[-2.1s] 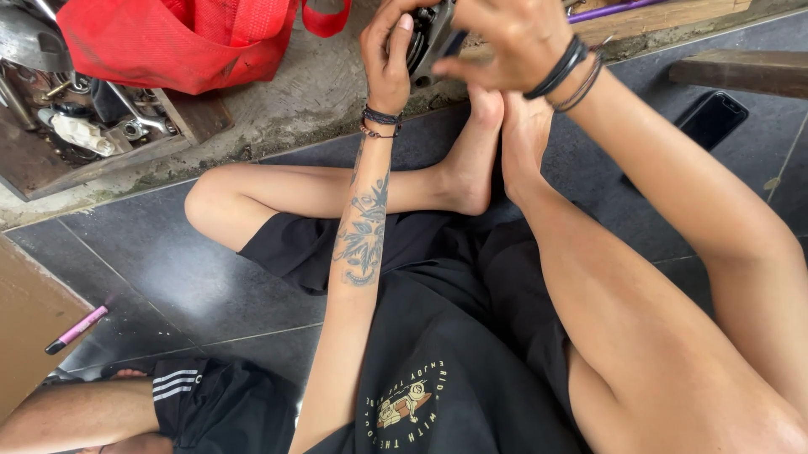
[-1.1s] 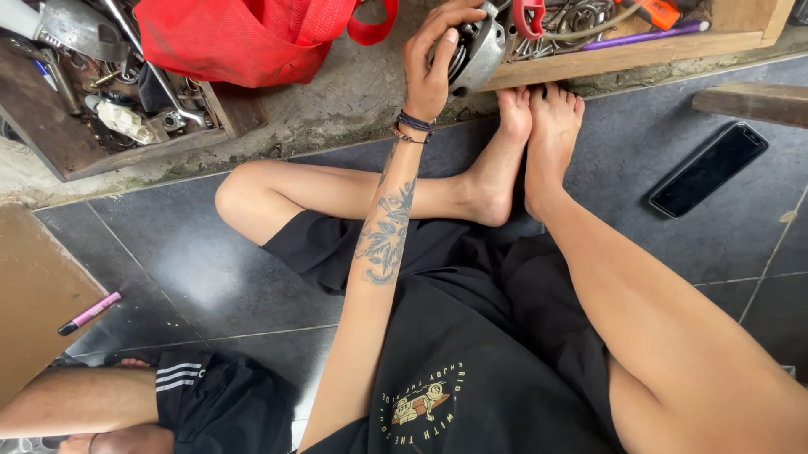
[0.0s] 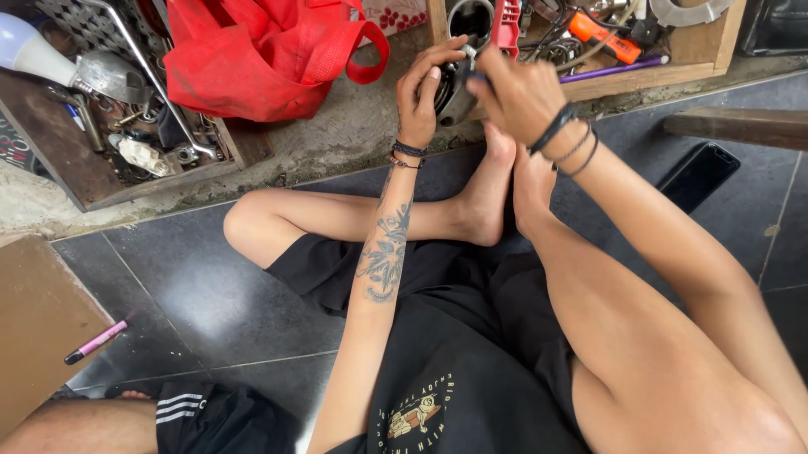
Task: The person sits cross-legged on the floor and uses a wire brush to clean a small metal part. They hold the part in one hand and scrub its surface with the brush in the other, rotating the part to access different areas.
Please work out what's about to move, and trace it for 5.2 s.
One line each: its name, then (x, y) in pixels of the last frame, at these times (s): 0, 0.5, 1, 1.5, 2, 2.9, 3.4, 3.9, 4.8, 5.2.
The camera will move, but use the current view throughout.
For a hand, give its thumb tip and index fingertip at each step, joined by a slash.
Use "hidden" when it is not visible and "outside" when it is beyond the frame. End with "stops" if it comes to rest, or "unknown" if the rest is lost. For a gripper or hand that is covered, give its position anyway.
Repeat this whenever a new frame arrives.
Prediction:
silver domed metal part: (453, 88) (460, 85) (457, 88) (457, 88) (457, 89) (419, 112) (395, 102) (472, 98) stops
blue-handled wire brush: (505, 91) (513, 125) (516, 113) (530, 93) (535, 86) (553, 120) (552, 127) (547, 123) (542, 132) (525, 140)
left hand: (439, 67)/(464, 55) (438, 67)/(464, 55) (437, 69)/(464, 56) (438, 67)/(465, 55) (440, 67)/(465, 54) (443, 121)/(401, 98) (420, 123)/(390, 96) (486, 110)/(460, 67) (471, 98)/(486, 71) (461, 103)/(463, 81)
right hand: (467, 84)/(483, 78) (486, 125)/(492, 124) (457, 105)/(472, 95) (471, 88)/(487, 76) (474, 78)/(491, 68) (503, 125)/(508, 100) (513, 131)/(513, 113) (527, 115)/(524, 100) (508, 124)/(508, 120) (510, 121)/(510, 103)

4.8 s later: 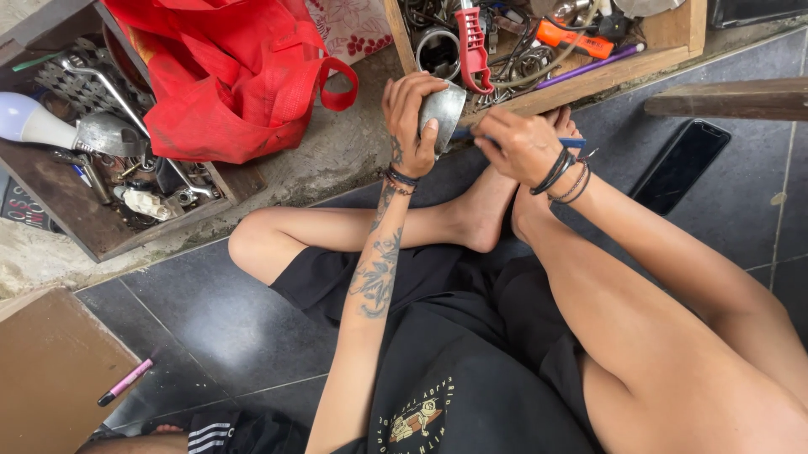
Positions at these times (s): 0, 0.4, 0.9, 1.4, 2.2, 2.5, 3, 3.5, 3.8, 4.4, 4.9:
silver domed metal part: (442, 115) (436, 115) (436, 120) (437, 122) (436, 121) (436, 123) (438, 131) (434, 127) stops
blue-handled wire brush: (513, 137) (497, 148) (492, 168) (492, 164) (493, 165) (504, 127) (508, 108) (502, 92) (517, 138) (501, 110) (501, 102)
left hand: (432, 118)/(446, 88) (423, 124)/(426, 101) (424, 131)/(424, 112) (427, 126)/(431, 88) (425, 127)/(433, 92) (417, 126)/(434, 91) (410, 129)/(432, 91) (448, 156)/(420, 86) (463, 158)/(420, 86) (463, 161)/(388, 84) (464, 160)/(391, 84)
right hand: (479, 133)/(478, 130) (479, 131)/(477, 113) (473, 148)/(474, 137) (472, 140)/(468, 121) (483, 150)/(476, 137) (478, 123)/(462, 114) (472, 108)/(453, 104) (462, 92)/(446, 86) (477, 142)/(463, 144) (458, 118)/(453, 126) (457, 108)/(446, 114)

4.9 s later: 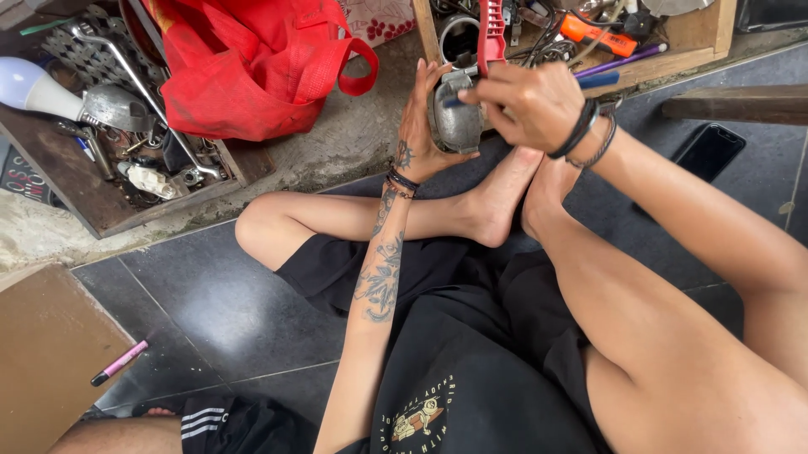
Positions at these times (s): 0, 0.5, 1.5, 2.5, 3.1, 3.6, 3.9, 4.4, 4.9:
blue-handled wire brush: (530, 91) (539, 96) (430, 141) (427, 135) (435, 157) (429, 146) (461, 144) (433, 146) (428, 155)
left hand: (485, 149)/(419, 66) (486, 146)/(431, 66) (419, 149)/(387, 117) (429, 142)/(417, 107) (436, 156)/(426, 123) (424, 150)/(422, 116) (462, 149)/(462, 118) (434, 147)/(429, 117) (432, 155)/(430, 124)
right hand: (485, 94)/(473, 100) (496, 97)/(479, 98) (438, 150)/(423, 135) (446, 144)/(446, 80) stops

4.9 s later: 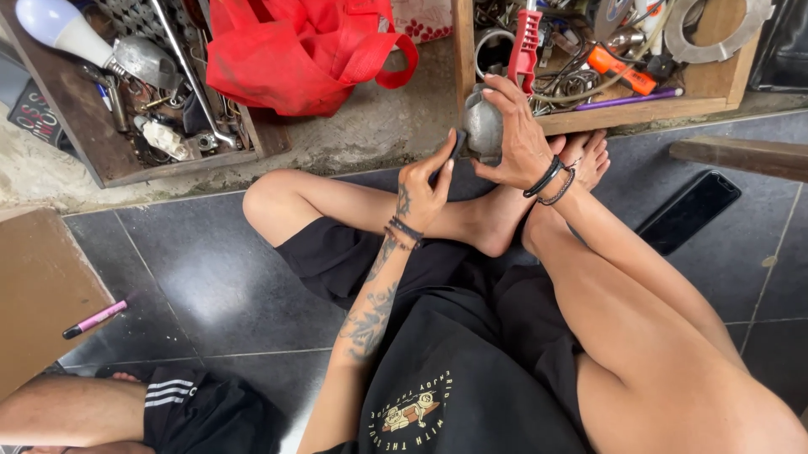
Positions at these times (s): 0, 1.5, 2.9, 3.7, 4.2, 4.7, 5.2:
blue-handled wire brush: (448, 158) (449, 126) (459, 165) (454, 124) (456, 120) (466, 139) (498, 116)
left hand: (451, 159)/(455, 129) (450, 131)/(449, 103) (455, 172)/(458, 148) (456, 129)/(453, 100) (459, 127)/(459, 96) (458, 147)/(451, 106) (488, 119)/(472, 75)
right hand: (467, 152)/(481, 92) (466, 161)/(480, 94) (474, 162)/(490, 84) (475, 165)/(485, 100) (480, 171)/(486, 90) (489, 180)/(495, 78) (513, 128)/(511, 111)

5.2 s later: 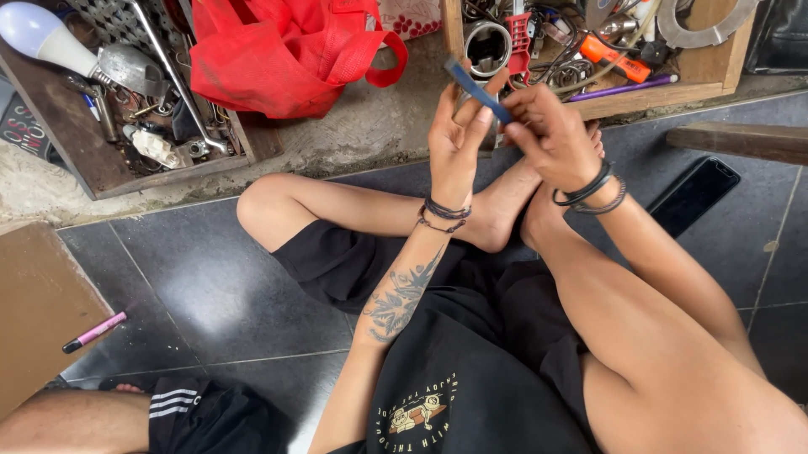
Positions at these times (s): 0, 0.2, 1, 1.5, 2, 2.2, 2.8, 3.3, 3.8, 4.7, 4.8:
blue-handled wire brush: (495, 108) (543, 90) (535, 96) (544, 74) (542, 125) (545, 144) (558, 158) (555, 165) (573, 160) (528, 179) (531, 176)
left hand: (485, 112)/(467, 68) (460, 120)/(452, 85) (469, 136)/(465, 94) stops
right hand: (510, 121)/(507, 103) (552, 86)/(556, 89) (515, 101)/(545, 86) (531, 68)/(554, 75) (525, 132)/(555, 124) (521, 149)/(554, 148) (521, 164)/(548, 154) (517, 171)/(547, 163) (542, 157)/(555, 148) (535, 171)/(514, 165) (535, 171)/(523, 150)

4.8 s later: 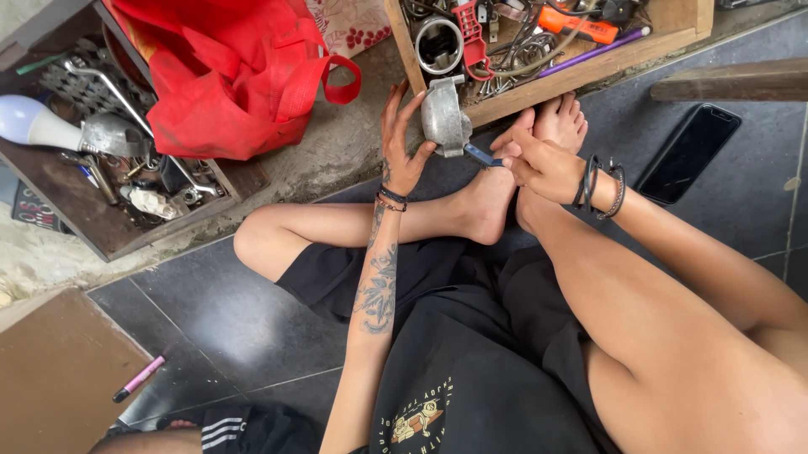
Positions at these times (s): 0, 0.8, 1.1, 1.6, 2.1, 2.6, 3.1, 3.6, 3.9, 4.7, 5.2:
blue-handled wire brush: (508, 164) (509, 128) (511, 121) (513, 120) (520, 154) (503, 163) (505, 160) (504, 163) (491, 154) (498, 137) (512, 109)
left hand: (434, 142)/(421, 94) (446, 123)/(444, 90) stops
right hand: (510, 159)/(494, 139) (502, 127)/(489, 120) (498, 120)/(484, 114) (502, 120)/(488, 113) (516, 159)/(504, 146) (512, 162)/(510, 160) (502, 149)/(501, 142) (501, 151)/(506, 144) (495, 143)/(501, 143) (482, 136)/(481, 126) (461, 118)/(472, 112)

